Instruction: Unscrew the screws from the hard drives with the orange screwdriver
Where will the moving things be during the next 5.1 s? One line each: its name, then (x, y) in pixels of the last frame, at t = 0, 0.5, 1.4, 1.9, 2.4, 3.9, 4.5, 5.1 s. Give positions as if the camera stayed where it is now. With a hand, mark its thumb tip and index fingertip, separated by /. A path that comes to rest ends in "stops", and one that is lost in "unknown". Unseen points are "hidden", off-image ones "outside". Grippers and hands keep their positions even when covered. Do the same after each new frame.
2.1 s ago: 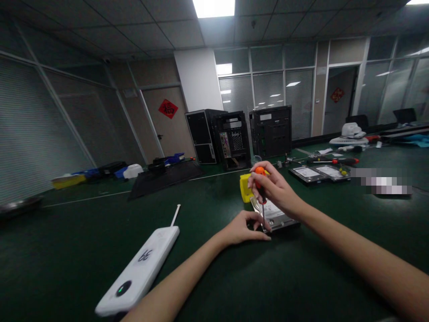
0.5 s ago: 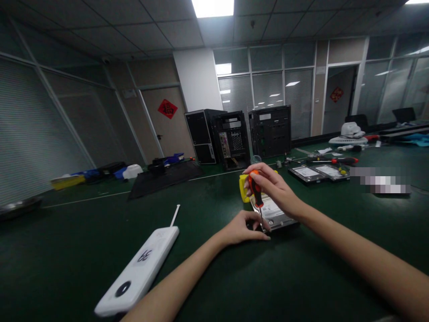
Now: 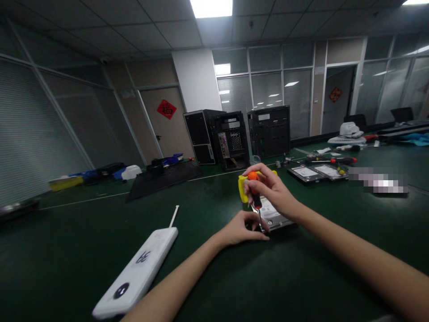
orange and black screwdriver: (256, 198) (259, 197) (258, 197) (259, 197) (259, 197) (273, 185) (301, 197) (297, 205)
left hand: (270, 240)/(269, 232) (269, 240)/(269, 232) (269, 240)/(269, 232) (269, 240)/(269, 232) (269, 240)/(269, 232) (270, 241)/(269, 232) (269, 241)/(269, 233) (270, 233)/(263, 226)
right hand: (250, 185)/(246, 177) (253, 180)/(246, 170) (248, 188)/(247, 179) (254, 177)/(248, 178) (250, 182)/(249, 179) (280, 153)/(269, 156) (283, 184)/(284, 183) (277, 191)/(280, 192)

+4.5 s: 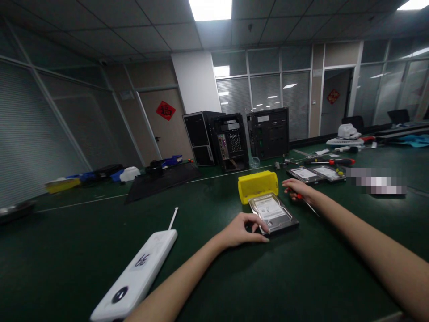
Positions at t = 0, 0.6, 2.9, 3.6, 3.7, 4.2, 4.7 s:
orange and black screwdriver: (300, 199) (297, 206) hidden (303, 208) (315, 212) (333, 216) (332, 216)
left hand: (269, 243)/(270, 234) (270, 235)/(263, 228) (269, 245)/(271, 224) (268, 247)/(263, 223) (269, 246)/(264, 223) (268, 245)/(264, 226) (269, 245)/(265, 227)
right hand: (282, 186)/(283, 184) (277, 193)/(280, 193) unknown

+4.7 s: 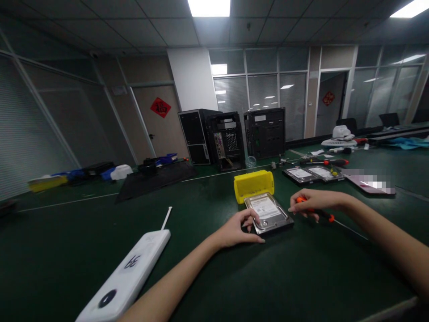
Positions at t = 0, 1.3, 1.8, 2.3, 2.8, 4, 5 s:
orange and black screwdriver: (326, 216) (322, 217) (295, 212) (293, 213) (293, 213) (297, 212) (318, 204)
silver hard drive with white label: (269, 215) (269, 214) (268, 211) (265, 213) (260, 215) stops
left hand: (264, 245)/(260, 227) (276, 239)/(275, 212) (271, 237)/(276, 213) (261, 237)/(273, 217) (268, 244)/(282, 230) (268, 241)/(281, 226) (284, 234)/(288, 223)
right hand: (293, 212)/(297, 214) (295, 219)/(286, 213) (295, 218)/(289, 215) (287, 221)/(283, 216) (288, 225)/(279, 221) (291, 217)/(287, 219) (293, 226)/(289, 228)

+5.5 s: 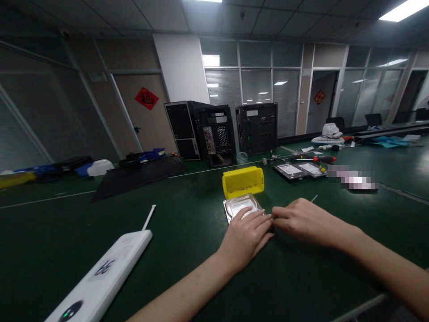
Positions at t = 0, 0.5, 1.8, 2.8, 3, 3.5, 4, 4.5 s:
orange and black screwdriver: (310, 203) (314, 182) (277, 188) (274, 187) stops
left hand: (273, 234)/(277, 224) (272, 234)/(277, 224) (274, 233)/(280, 222) (273, 235)/(279, 226) (275, 235)/(279, 226) (277, 228)/(279, 226) (278, 227)/(280, 228) (277, 231)/(279, 228)
right hand: (282, 225)/(278, 228) (300, 156)/(286, 157) (269, 151)/(257, 159) (265, 162)/(269, 166) (278, 152)/(270, 167) (273, 155)/(269, 169) (271, 159)/(265, 169) (266, 162)/(269, 166)

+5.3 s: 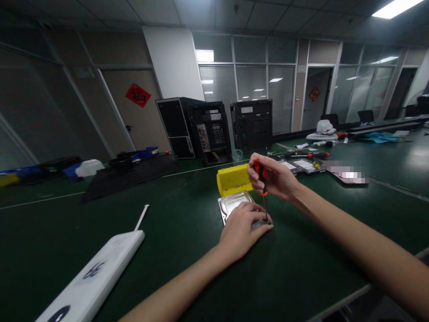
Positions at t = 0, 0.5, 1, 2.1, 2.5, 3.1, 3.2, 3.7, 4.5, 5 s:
orange and black screwdriver: (263, 186) (261, 184) (260, 186) (259, 177) (257, 175) (260, 174) (258, 172) (260, 173) (259, 173) (257, 170)
silver hard drive with white label: (243, 213) (243, 212) (242, 214) (241, 205) (242, 201) (242, 201) (242, 200) (242, 201) (240, 198) (241, 197)
left hand: (272, 227)/(273, 224) (272, 228)/(272, 224) (272, 228)/(271, 224) (267, 216)/(268, 213) (266, 212)/(267, 210) (266, 212)/(266, 205) (266, 211)/(266, 205) (265, 212)/(266, 204) (264, 209)/(264, 202) (262, 208)/(263, 201)
right hand: (258, 157)/(253, 166) (257, 155)/(250, 165) (258, 155)/(247, 166) (247, 154)/(253, 163) (251, 147)/(246, 159) (258, 145)/(249, 153) (256, 148)/(246, 154) (256, 150)/(254, 156) (258, 146)/(251, 155) (258, 148)/(247, 151)

